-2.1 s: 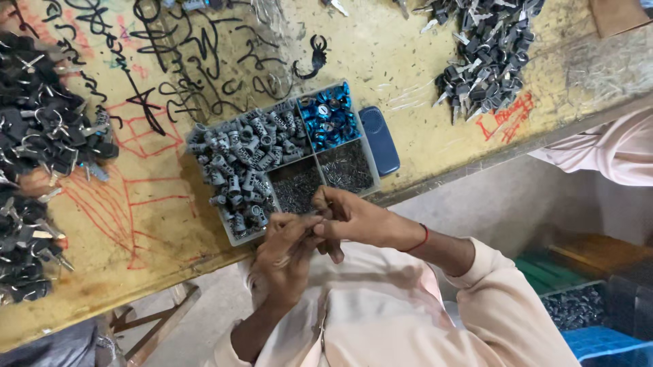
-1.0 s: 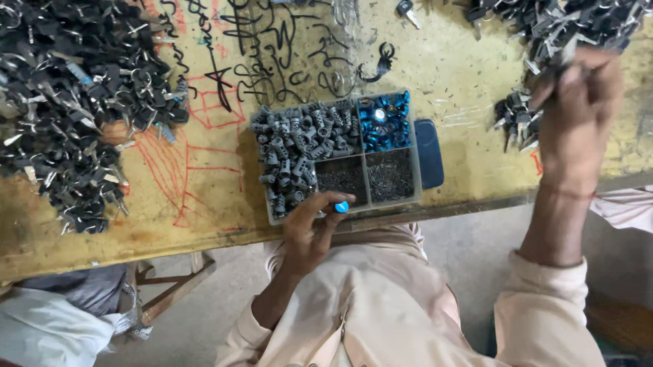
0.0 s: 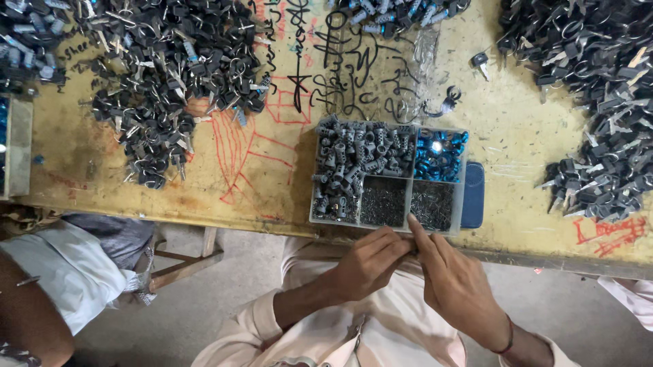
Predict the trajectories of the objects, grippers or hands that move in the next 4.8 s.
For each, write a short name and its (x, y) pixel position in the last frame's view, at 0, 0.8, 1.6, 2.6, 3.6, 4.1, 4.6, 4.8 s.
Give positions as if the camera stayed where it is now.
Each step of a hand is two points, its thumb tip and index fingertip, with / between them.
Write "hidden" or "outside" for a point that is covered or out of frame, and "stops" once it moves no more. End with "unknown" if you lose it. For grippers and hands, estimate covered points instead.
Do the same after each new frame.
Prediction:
grey lock cylinder with blue cap: (432, 206) (515, 134) stops
grey lock cylinder: hidden hidden (365, 167) (362, 163) (399, 165) (399, 165) hidden hidden
left hand: (404, 258)/(414, 246) (345, 196)/(350, 191) (358, 191)/(361, 180) (354, 172)/(365, 160) (396, 165)/(398, 159) (397, 163)/(398, 156) stops
right hand: (429, 263)/(416, 219) (406, 193)/(410, 184) (406, 183)/(410, 171) (404, 171)/(408, 162) (409, 166)/(403, 165) (407, 161)/(410, 157) (445, 160)/(452, 151) (446, 160)/(448, 150)

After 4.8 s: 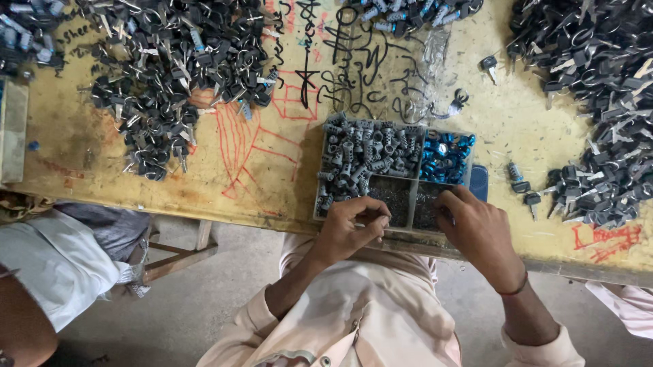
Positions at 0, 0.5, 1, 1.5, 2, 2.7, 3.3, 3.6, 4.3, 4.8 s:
grey lock cylinder: hidden hidden hidden hidden (398, 234) (390, 225) (391, 212) (391, 212) (386, 213) (405, 218)
left hand: (385, 220)/(387, 215) (388, 214)/(393, 213) (391, 220)/(394, 215) (390, 222)/(392, 219) (398, 237)/(400, 235) (389, 224)/(391, 222) (388, 211)/(389, 213) (386, 211)/(386, 214) (380, 219)/(383, 208) (401, 220)/(405, 210)
right hand: (441, 216)/(442, 204) (396, 226)/(400, 222) (403, 225)/(405, 224) (402, 228)/(406, 217) (407, 247)/(408, 237) (434, 133)/(441, 122) (411, 207)/(402, 194) (408, 209)/(395, 197) (428, 178)/(424, 166) (460, 134)/(463, 131)

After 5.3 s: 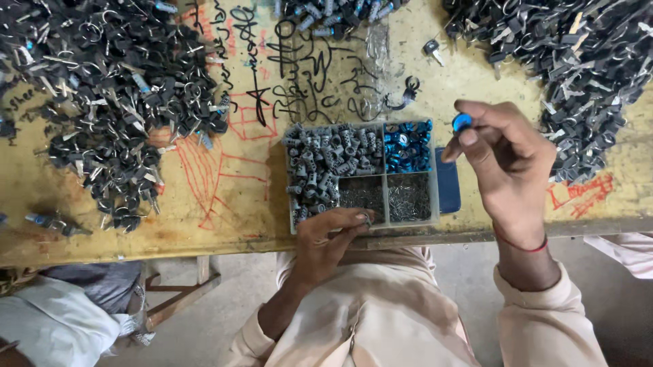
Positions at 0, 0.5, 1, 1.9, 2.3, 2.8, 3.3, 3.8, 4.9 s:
grey lock cylinder with blue cap: (484, 144) (484, 144) (484, 144) (484, 144) (440, 167) (378, 199) hidden hidden hidden
pair of black-headed keys on a ring: (501, 163) (501, 163) (501, 163) (504, 161) (462, 192) (404, 219) (400, 217) (389, 212) hidden
grey lock cylinder: (364, 219) (379, 224) (376, 219) (372, 220) (384, 217) (381, 229) (376, 224) (372, 219) hidden
shiny blue lock cap: (462, 122) (387, 223) (381, 218) (380, 220) (392, 216) (387, 230) hidden hidden hidden
left hand: (362, 227)/(363, 218) (370, 244)/(382, 229) (373, 241)/(379, 221) (376, 226)/(376, 212) (382, 225)/(387, 209) (381, 234)/(376, 224) (381, 236)/(379, 225) (375, 228)/(376, 210) (313, 217)/(316, 211)
right hand: (466, 138)/(464, 119) (396, 220)/(386, 216) (389, 219)/(385, 201) (493, 170)/(513, 159) (446, 200)/(469, 187) (396, 226)/(404, 212) (406, 233)/(401, 217) (377, 241)/(381, 201) (384, 163)/(384, 157)

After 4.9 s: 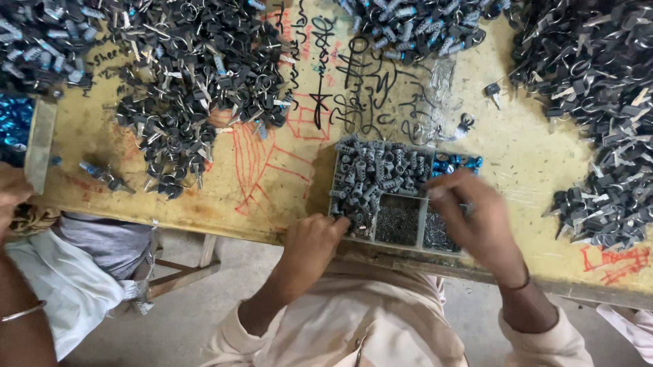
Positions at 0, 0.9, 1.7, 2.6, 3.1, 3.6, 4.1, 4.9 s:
grey lock cylinder: hidden hidden (373, 236) (397, 240) (399, 243) hidden hidden (396, 248)
left hand: (337, 234)/(341, 228) (341, 233)/(342, 233) (373, 238)/(375, 230) (390, 241)/(398, 233) (397, 244)/(398, 236) (402, 240)/(404, 234) (407, 234)/(408, 229) (393, 247)/(394, 243)
right hand: (433, 195)/(434, 189) (407, 230)/(407, 221) (401, 235)/(401, 230) (401, 242)/(397, 238) (411, 244)/(417, 226) (450, 235)/(454, 224) (437, 232)/(441, 227) (403, 252)/(405, 238)

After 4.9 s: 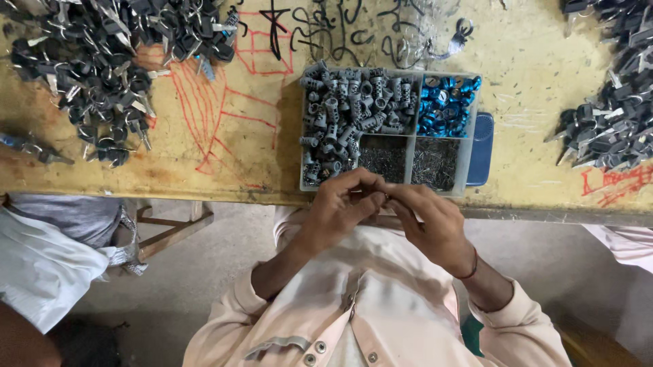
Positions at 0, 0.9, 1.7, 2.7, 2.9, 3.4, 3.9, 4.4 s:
right hand: (393, 201)/(395, 185) (386, 203)/(379, 192) (394, 108)/(393, 97) (411, 192)/(392, 179) (410, 190)/(393, 178) (415, 200)/(397, 181) (461, 99)/(466, 89) (466, 114)/(461, 99)

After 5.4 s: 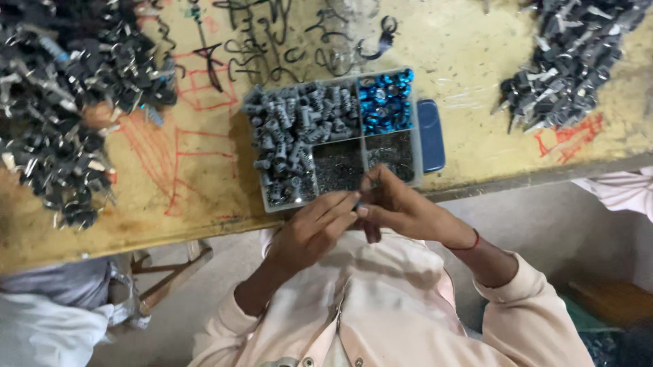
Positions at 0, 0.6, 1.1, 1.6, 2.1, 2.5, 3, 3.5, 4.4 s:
grey lock cylinder: (356, 207) (329, 190) (339, 184) (352, 175) (356, 183) (392, 148) (442, 99) stops
shiny blue lock cap: (360, 208) (337, 190) (347, 184) (359, 175) (362, 184) (396, 151) (444, 105) stops
pair of black-headed keys on a ring: hidden (494, 99) (454, 83) (465, 86) (479, 94) (490, 100) (455, 115) stops
left hand: (351, 223)/(355, 204) (341, 192)/(338, 181) (348, 188)/(347, 175) (354, 181)/(352, 166) (345, 193)/(349, 176) (338, 183)/(329, 161) (291, 183)/(295, 172) (290, 180)/(291, 176) (330, 165)/(330, 158)
right hand: (365, 208)/(366, 199) (508, 87)/(511, 76) (451, 82)/(462, 63) (474, 63)/(478, 59) (371, 183)/(347, 157) (474, 116)/(501, 87) (349, 165)/(347, 157) (347, 168)/(346, 154) (340, 164)/(339, 162)

